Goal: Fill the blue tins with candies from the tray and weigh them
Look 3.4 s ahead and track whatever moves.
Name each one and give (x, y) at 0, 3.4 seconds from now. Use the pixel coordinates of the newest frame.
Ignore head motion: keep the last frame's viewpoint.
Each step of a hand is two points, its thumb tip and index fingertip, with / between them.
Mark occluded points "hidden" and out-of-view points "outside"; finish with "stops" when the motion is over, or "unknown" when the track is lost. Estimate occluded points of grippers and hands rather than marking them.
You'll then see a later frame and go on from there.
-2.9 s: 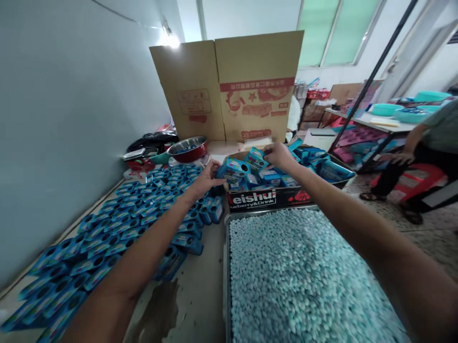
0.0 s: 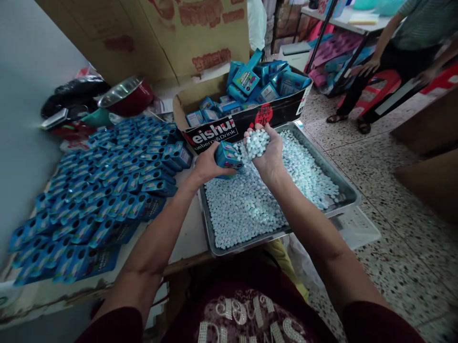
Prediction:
pair of blue tins: (228, 155) (218, 167)
left hand: (236, 172)/(224, 151) (225, 184)/(213, 161)

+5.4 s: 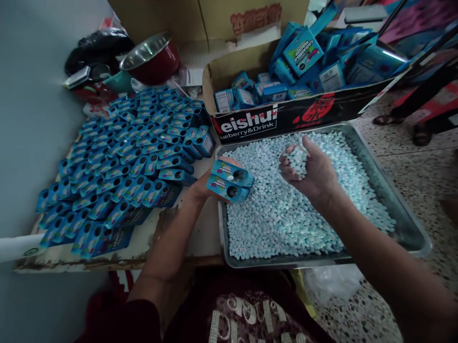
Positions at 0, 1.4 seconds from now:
handful of pale blue candies: (297, 159) (293, 146)
right hand: (300, 133)/(288, 152) (303, 118)/(290, 138)

